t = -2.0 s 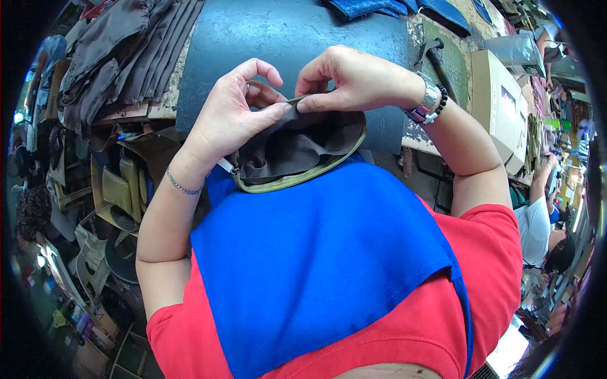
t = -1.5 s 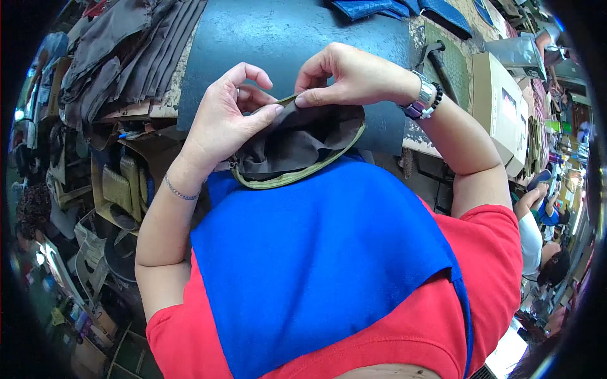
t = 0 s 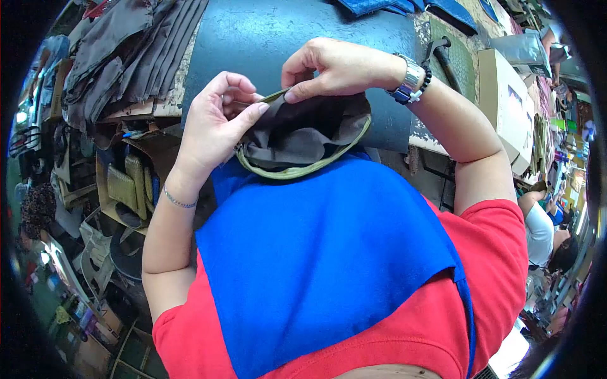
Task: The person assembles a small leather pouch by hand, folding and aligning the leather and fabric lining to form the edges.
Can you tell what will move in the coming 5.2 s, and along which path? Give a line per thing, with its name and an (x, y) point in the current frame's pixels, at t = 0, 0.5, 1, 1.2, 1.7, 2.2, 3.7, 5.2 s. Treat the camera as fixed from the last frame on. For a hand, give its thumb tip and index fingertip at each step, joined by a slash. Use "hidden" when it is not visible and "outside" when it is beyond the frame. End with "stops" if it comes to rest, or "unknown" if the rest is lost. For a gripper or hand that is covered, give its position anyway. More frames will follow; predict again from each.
olive green leather zip pouch with dark lining: (303, 134) (302, 133) (304, 131) (306, 131) (309, 132) (311, 134) (310, 141) (304, 56)
left hand: (264, 106)/(252, 89) (263, 109)/(253, 91) (259, 113)/(260, 109) (260, 117)/(260, 110) (261, 113)/(257, 113) (268, 114)/(262, 111) (251, 114)/(243, 94) (256, 19)/(250, 18)
right hand: (289, 102)/(295, 97) (286, 104)/(287, 95) (289, 103)/(290, 96) (288, 101)/(292, 96) (288, 106)/(294, 99) (279, 107)/(283, 98) (271, 114)/(272, 106) (291, 19)/(289, 13)

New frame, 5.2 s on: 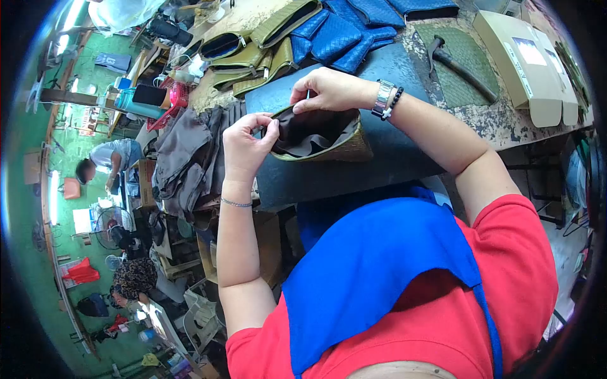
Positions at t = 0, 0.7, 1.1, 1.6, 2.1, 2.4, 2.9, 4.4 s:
olive green leather zip pouch with dark lining: (321, 134) (320, 138) (316, 138) (315, 140) (317, 146) (288, 112) (300, 154) (311, 163)
left hand: (275, 123)/(271, 123) (277, 123)/(273, 125) (274, 124)/(258, 118) (271, 128)/(260, 118) (275, 119)/(259, 110) (290, 143)/(256, 118) (278, 148)/(264, 123) (287, 151)/(277, 127)
right hand: (297, 112)/(296, 106) (284, 120)/(285, 113) (281, 115)/(282, 108) (282, 117)/(282, 110) (276, 116)/(279, 106) (302, 68)/(293, 47) (288, 133)/(280, 118) (294, 140)/(301, 135)

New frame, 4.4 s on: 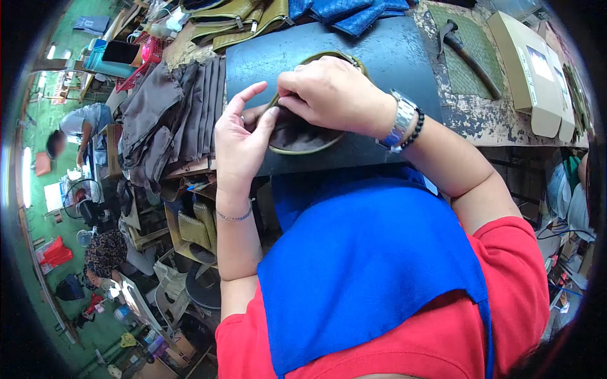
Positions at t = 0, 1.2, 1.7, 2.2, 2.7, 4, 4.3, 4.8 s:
olive green leather zip pouch with dark lining: (303, 131) (305, 116) (312, 110) (309, 129) (298, 118) (301, 118) (307, 114) (310, 112)
left hand: (275, 114)/(264, 85) (281, 94)/(278, 72) (283, 93)/(278, 60) (285, 95)/(273, 69) (271, 86)/(263, 65) (279, 74)/(283, 63) (284, 81)/(302, 72) (288, 77)/(282, 56)
right hand: (286, 102)/(295, 96) (312, 80)/(318, 76) (316, 69)/(321, 63) (294, 83)/(300, 75) (296, 72)/(301, 65) (311, 66)/(310, 58) (321, 62)/(313, 52) (312, 59)/(319, 52)

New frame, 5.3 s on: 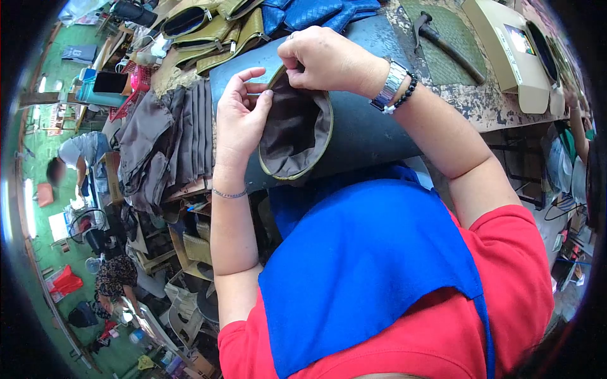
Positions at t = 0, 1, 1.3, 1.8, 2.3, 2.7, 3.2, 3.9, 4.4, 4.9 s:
olive green leather zip pouch with dark lining: (295, 127) (300, 119) (286, 122) (283, 125) (251, 129) (257, 129) (267, 123) (264, 142) (266, 115) (248, 124)
left hand: (272, 92)/(264, 70) (258, 91)/(259, 76) (252, 89)/(249, 78) (250, 84)/(247, 79) (222, 97)/(217, 95) (283, 162)/(268, 150) (288, 155)/(280, 150) (263, 165)/(217, 139) (283, 151)/(257, 131) (264, 154)/(259, 137)
right hand: (291, 73)/(298, 64) (291, 72)/(292, 53) (268, 73)/(266, 64) (262, 80)/(261, 72) (278, 145)/(261, 127) (303, 133)/(293, 124) (300, 152)/(296, 144) (319, 126)/(304, 106) (278, 151)/(279, 138) (277, 157)/(278, 149)

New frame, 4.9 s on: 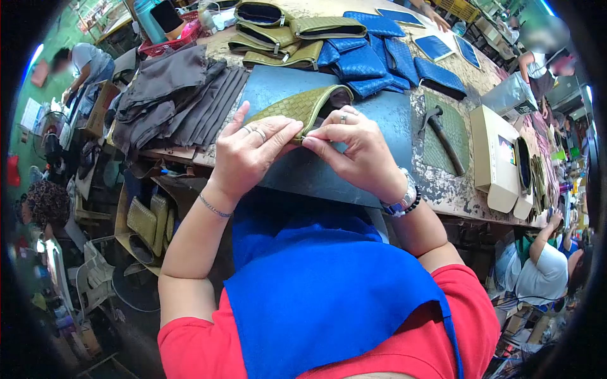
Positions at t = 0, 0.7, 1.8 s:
olive green leather zip pouch with dark lining: (300, 112) (291, 134) hidden
left hand: (292, 144)/(301, 125) (250, 152)/(244, 137) (137, 211)/(126, 210)
right hand: (309, 146)/(313, 142) (324, 109)/(327, 113) (287, 165)/(277, 149)

